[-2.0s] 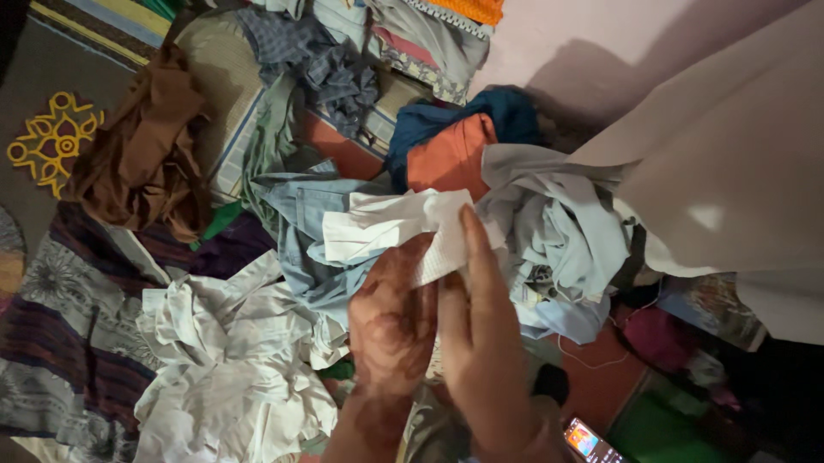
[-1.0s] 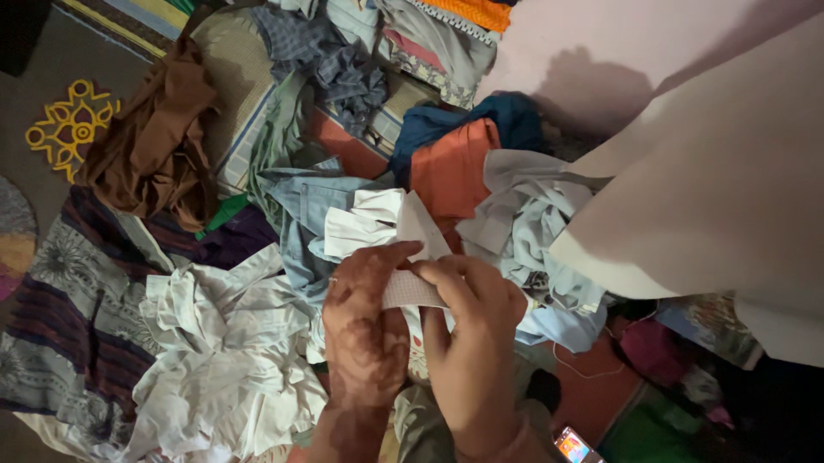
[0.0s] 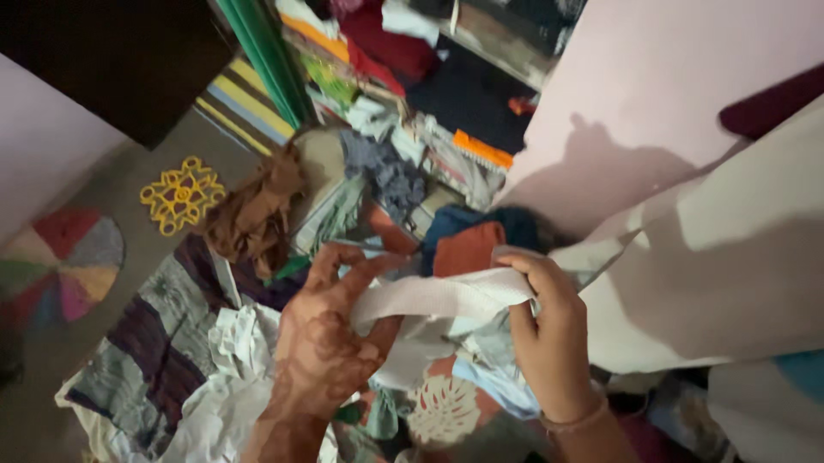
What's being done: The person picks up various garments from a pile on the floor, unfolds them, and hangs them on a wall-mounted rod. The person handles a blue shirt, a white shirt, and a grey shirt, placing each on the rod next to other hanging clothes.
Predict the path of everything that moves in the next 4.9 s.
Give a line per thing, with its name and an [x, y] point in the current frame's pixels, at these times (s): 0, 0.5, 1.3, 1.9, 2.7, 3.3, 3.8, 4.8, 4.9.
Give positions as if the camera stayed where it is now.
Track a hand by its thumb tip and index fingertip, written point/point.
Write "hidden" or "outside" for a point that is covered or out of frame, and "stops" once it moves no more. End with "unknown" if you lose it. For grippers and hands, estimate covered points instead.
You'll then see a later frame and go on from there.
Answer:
white finely checked shirt: [431, 319] [431, 397] [437, 378] [205, 91] hidden hidden hidden hidden hidden
left hand: [396, 307]/[395, 259] [323, 237]/[325, 187] unknown
right hand: [518, 294]/[506, 260] [569, 359]/[601, 311] [746, 312]/[768, 298] [798, 261]/[776, 246] unknown

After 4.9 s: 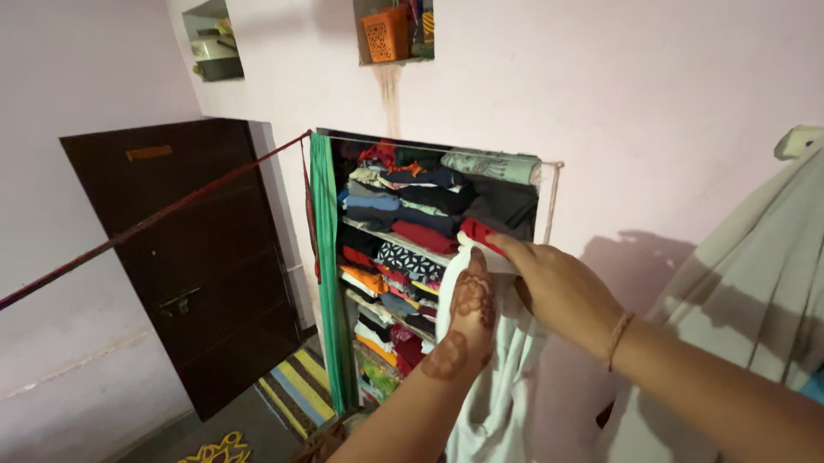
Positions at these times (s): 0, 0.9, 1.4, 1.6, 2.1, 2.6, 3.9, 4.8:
white finely checked shirt: [500, 373] [423, 331] [465, 341] [488, 349] [497, 353] [514, 360] [491, 363] [529, 367]
left hand: [468, 257]/[481, 261] [434, 258]/[431, 256] [463, 249]/[484, 243] [456, 257]/[487, 255] [435, 276]/[431, 305] [425, 269]/[432, 286] [480, 262]/[468, 264] [495, 276]/[504, 278]
right hand: [523, 291]/[496, 239] [525, 283]/[518, 280] [489, 250]/[464, 256] [488, 256]/[471, 261] [494, 251]/[484, 276] [483, 277]/[484, 293] [570, 323]/[590, 336] [533, 249]/[522, 266]

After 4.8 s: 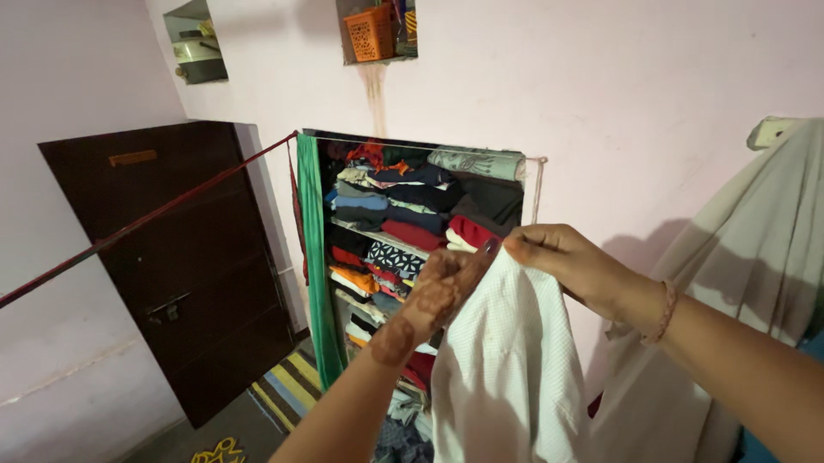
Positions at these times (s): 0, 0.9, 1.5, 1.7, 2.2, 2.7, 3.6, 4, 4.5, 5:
white finely checked shirt: [509, 363] [643, 397] outside outside outside outside outside outside outside outside
left hand: [475, 274]/[485, 275] [621, 280]/[642, 271] outside outside outside outside outside outside outside outside
right hand: [510, 247]/[501, 264] [642, 281]/[633, 304] outside outside outside outside outside outside outside outside

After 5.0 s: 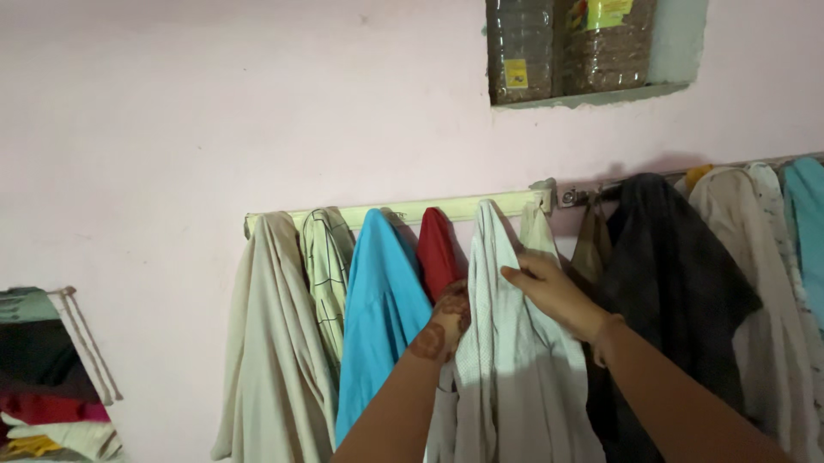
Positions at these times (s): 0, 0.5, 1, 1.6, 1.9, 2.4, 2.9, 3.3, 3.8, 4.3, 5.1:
white finely checked shirt: [515, 354] [526, 396] [521, 387] [514, 388] [510, 391] [525, 402] [540, 415] [536, 409] [517, 403] [519, 410] [510, 407]
left hand: [465, 297]/[476, 288] [468, 330]/[434, 302] [472, 368]/[472, 374] [494, 393]/[496, 397] [481, 380]/[482, 372] [471, 385]/[479, 408] [492, 418]/[510, 405] [476, 410]/[491, 396] [492, 413]/[519, 396] [486, 426]/[506, 398] [444, 423]/[444, 407]
right hand: [504, 269]/[502, 270] [529, 334]/[520, 321] [547, 340]/[530, 324] [530, 387]/[527, 379] [552, 377]/[554, 373] [566, 389]/[547, 393] [587, 391]/[555, 403] [579, 425]/[553, 436] [571, 407]/[546, 402] [573, 384]/[532, 399] [543, 420]/[534, 422]

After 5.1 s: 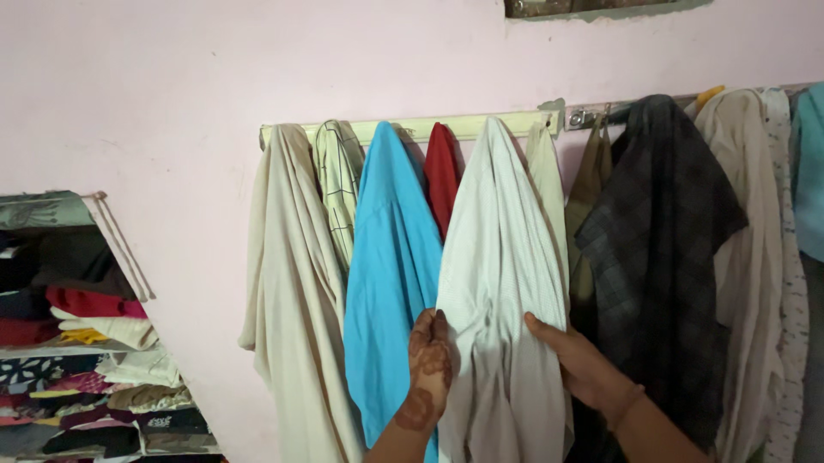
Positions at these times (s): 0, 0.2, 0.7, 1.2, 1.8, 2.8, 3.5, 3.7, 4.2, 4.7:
white finely checked shirt: [500, 306] [508, 305] [496, 304] [501, 305] [502, 300] [497, 293] [497, 275] stops
left hand: [439, 323]/[439, 310] [458, 331]/[470, 323] [424, 319]/[424, 320] [447, 350]/[451, 342] [440, 352]/[460, 352] [441, 353]/[433, 340] [453, 335]/[444, 295] [499, 276]/[490, 228] [478, 276]/[480, 236] [475, 358]/[476, 327]
right hand: [529, 317]/[521, 323] [537, 317]/[515, 331] [559, 306]/[524, 326] [551, 304]/[524, 336] [558, 311]/[536, 328] [550, 327]/[541, 341] [562, 299]/[569, 279] [519, 266]/[522, 229] [488, 276]/[489, 235] [489, 348]/[485, 305]

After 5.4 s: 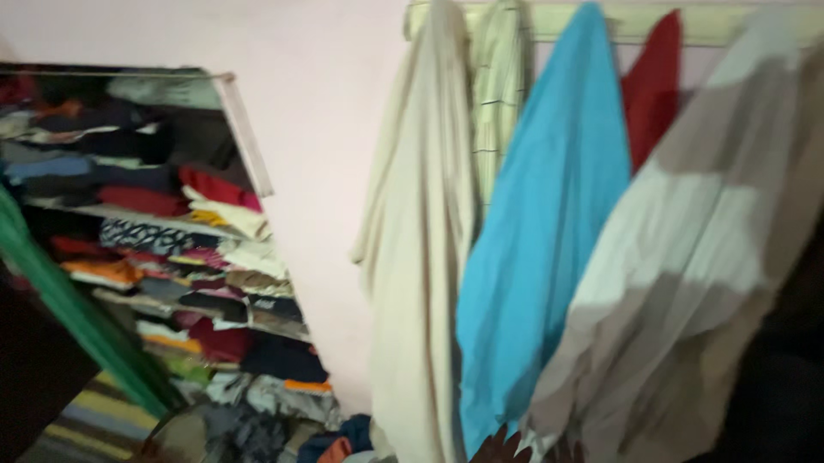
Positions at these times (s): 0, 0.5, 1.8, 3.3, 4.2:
left hand: [540, 446]/[547, 422] [408, 433]/[404, 405] outside outside outside/[350, 440]
right hand: [536, 452]/[533, 411] [441, 444]/[430, 414] outside/[354, 452] outside/[418, 440] [430, 430]/[432, 408]

